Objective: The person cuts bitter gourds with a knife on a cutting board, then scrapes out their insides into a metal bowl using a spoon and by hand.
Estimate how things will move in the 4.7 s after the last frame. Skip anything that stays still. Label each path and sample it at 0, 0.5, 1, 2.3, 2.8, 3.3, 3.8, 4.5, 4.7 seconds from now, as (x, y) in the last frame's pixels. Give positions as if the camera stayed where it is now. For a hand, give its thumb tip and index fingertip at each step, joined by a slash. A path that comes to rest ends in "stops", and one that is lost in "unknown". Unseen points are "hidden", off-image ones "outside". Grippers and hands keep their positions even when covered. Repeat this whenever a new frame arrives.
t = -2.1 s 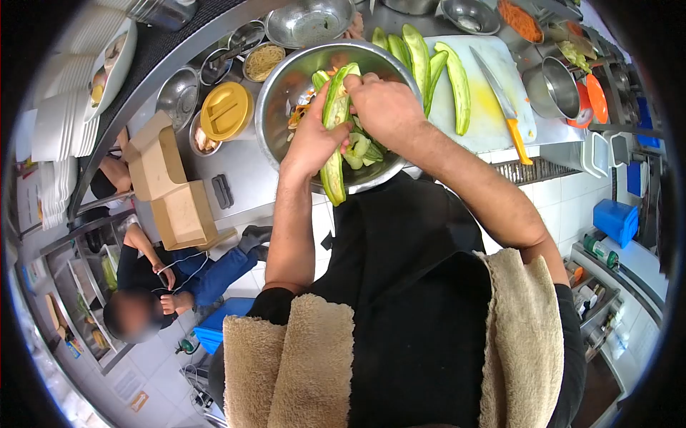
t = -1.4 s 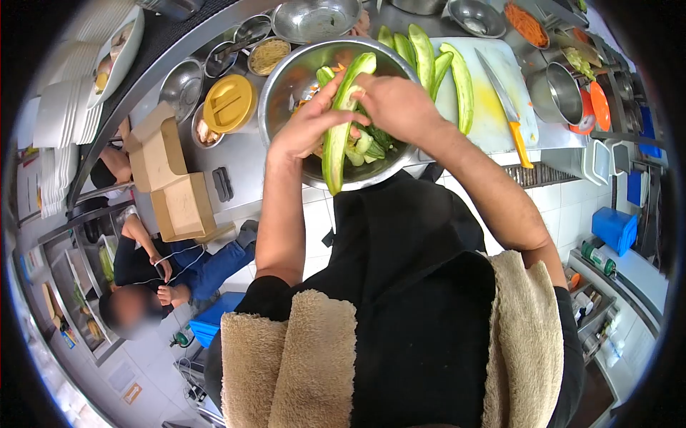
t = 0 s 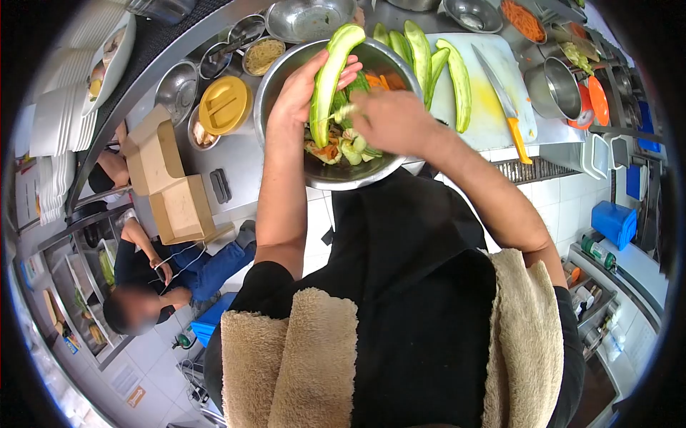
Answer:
metal spoon: hidden hidden hidden (493, 111) (486, 114) (460, 94) (363, 75) (323, 26) (325, 27)
curved bitter gourd half: (327, 83) (341, 90) (338, 80) (478, 93) stops
long bitter gourd half: hidden hidden hidden (350, 91) (337, 93) (319, 98) (280, 94) (299, 127) (300, 127)
left hand: (326, 50)/(346, 52) (342, 58)/(354, 57) (333, 47)/(348, 45) (466, 82)/(462, 68) (340, 92)/(316, 95) (292, 82)/(286, 78) (253, 82)/(258, 60) (314, 92)/(298, 51) (317, 93)/(300, 50)
right hand: (360, 112)/(363, 104) (362, 91)/(360, 79) (358, 138)/(350, 129) (477, 106)/(475, 104) (478, 111)/(481, 112) (471, 104)/(462, 99) (380, 85)/(372, 66) (336, 34)/(340, 23) (343, 35)/(344, 25)

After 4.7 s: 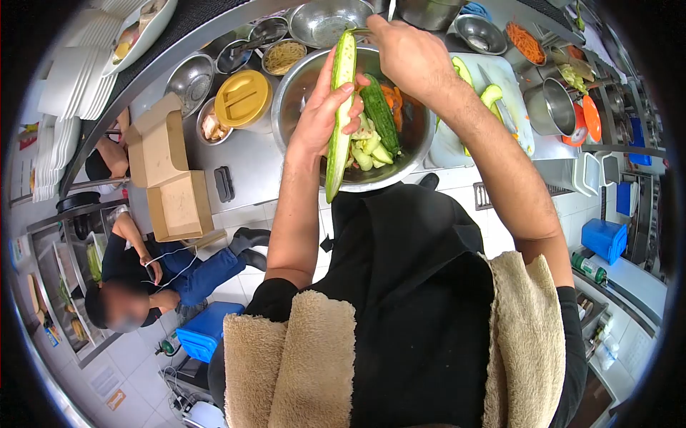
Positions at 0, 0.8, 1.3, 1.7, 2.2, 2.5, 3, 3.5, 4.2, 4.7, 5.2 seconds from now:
metal spoon: (364, 30) (373, 49) hidden hidden hidden hidden hidden hidden hidden hidden hidden
long bitter gourd half: (341, 113) (355, 124) (351, 127) (349, 128) (350, 126) (367, 102) (372, 91) (371, 90) (364, 77) (369, 74) (389, 82)
left hand: (351, 88)/(336, 49) (369, 98)/(361, 64) (368, 94)/(363, 70) (366, 90)/(367, 75) (364, 76)/(365, 75) (369, 133)/(364, 91) (363, 126)/(366, 85) (359, 90)/(365, 77) (357, 72)/(364, 65) (345, 65)/(352, 63) (348, 79)/(368, 84)
right hand: (380, 40)/(380, 31) (394, 73)/(385, 55) (376, 94)/(381, 80) (370, 105)/(375, 95) (363, 110)/(371, 103) (383, 92)/(395, 89) (375, 127)/(375, 121) (372, 113)/(377, 104) (337, 144)/(366, 108) (350, 127)/(374, 110) (351, 124)/(368, 114)

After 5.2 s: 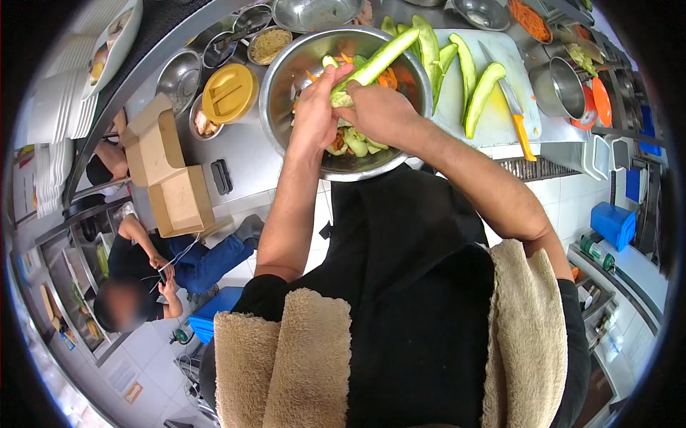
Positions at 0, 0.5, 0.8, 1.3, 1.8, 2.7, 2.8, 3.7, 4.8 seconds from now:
metal spoon: hidden hidden hidden (417, 125) (436, 70) (507, 108) (513, 109) (453, 120) (470, 86)
long bitter gourd half: (374, 66) (372, 64) (370, 65) (297, 48) (413, 52) (486, 86) stops
bitter gourd half: (330, 63) (330, 63) (330, 63) (330, 63) (330, 63) (330, 63) (330, 63) (344, 90) (374, 81)
left hand: (330, 67)/(354, 69) (324, 72)/(347, 67) (325, 72)/(350, 67) (287, 92)/(281, 60) (401, 110)/(396, 69) (445, 65)/(443, 62) (448, 61)/(445, 61) (347, 74)/(325, 81) (392, 56)/(367, 29)
right hand: (337, 114)/(356, 101) (336, 120)/(348, 113) (329, 137)/(338, 121) (355, 128)/(350, 96) (413, 69)/(416, 63) (500, 103)/(501, 103) (505, 104)/(505, 106) (447, 114)/(442, 113) (475, 92)/(463, 83)

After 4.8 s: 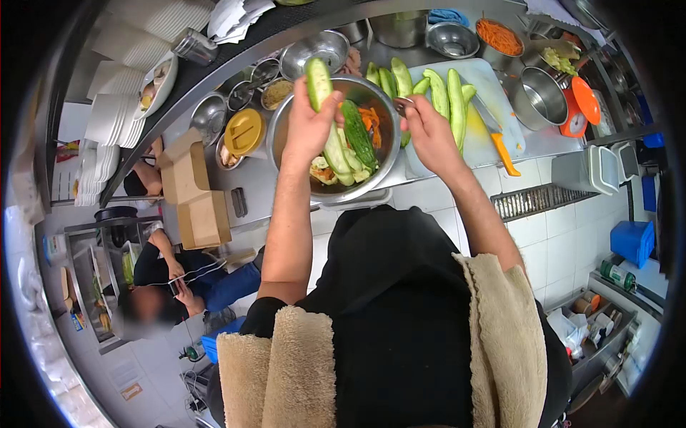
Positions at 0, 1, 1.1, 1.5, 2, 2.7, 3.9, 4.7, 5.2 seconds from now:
metal spoon: (404, 106) (319, 79) (320, 79) hidden hidden hidden hidden hidden hidden
bitter gourd half: (326, 116) (295, 139) (292, 142) (292, 150) (296, 155) (308, 133) (298, 133) (297, 126) (299, 117)
left hand: (339, 95)/(322, 78) (314, 124)/(309, 87) (312, 123)/(308, 85) (314, 131)/(318, 99) (317, 132)/(324, 103) (315, 146)/(327, 112) (295, 116)/(310, 103) (289, 96)/(310, 102) (287, 120)/(301, 109)
right hand: (407, 109)/(401, 105) (312, 110)/(335, 82) (311, 113)/(335, 85) (312, 119)/(333, 95) (315, 128)/(329, 117) (316, 137)/(332, 122) (339, 90)/(340, 84) (297, 132)/(307, 121) (310, 124)/(320, 119)

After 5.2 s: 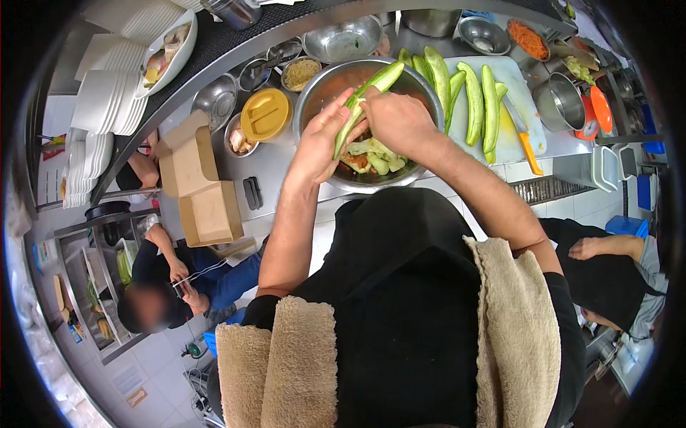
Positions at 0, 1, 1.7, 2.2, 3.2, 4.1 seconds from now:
bitter gourd half: (359, 103) (363, 97) (357, 88) (330, 93) (350, 89) (413, 91)
left hand: (345, 105)/(355, 93) (338, 90)/(360, 91) (345, 92)/(349, 81) (312, 97)/(326, 83) (339, 85)/(352, 81) (403, 119)/(397, 94)
right hand: (367, 112)/(377, 107) (334, 156)/(351, 131) (337, 157)/(346, 148) (393, 117)/(390, 108) (338, 176)/(341, 171) (411, 104)/(412, 98)

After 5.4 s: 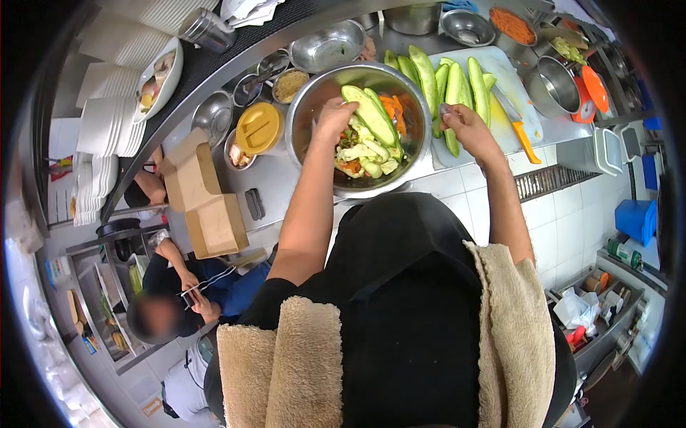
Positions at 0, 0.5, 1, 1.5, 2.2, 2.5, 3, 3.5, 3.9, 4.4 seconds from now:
metal spoon: (446, 113) (424, 118) (393, 94) (351, 69) hidden hidden hidden hidden hidden (429, 99)
short bitter gourd half: (369, 114) (374, 111) (347, 106) (346, 128) (340, 135) (339, 139) (344, 133) (336, 118) (333, 107) (335, 117)
left hand: (359, 107)/(353, 104) (370, 103)/(365, 104) (341, 89)/(344, 78) (347, 105)/(342, 84) (364, 116)/(346, 86) (358, 119)/(348, 86) (345, 98)/(361, 94) (340, 86)/(360, 91) (332, 79)/(346, 81) (340, 81)/(360, 80)
right hand: (444, 111)/(443, 114) (428, 118)/(421, 116) (402, 102)/(396, 102) (370, 82)/(368, 76) (367, 111)/(363, 103) (367, 120)/(361, 113) (363, 129)/(371, 114) (357, 136)/(352, 125) (357, 145)/(352, 137) (371, 84)/(371, 75)

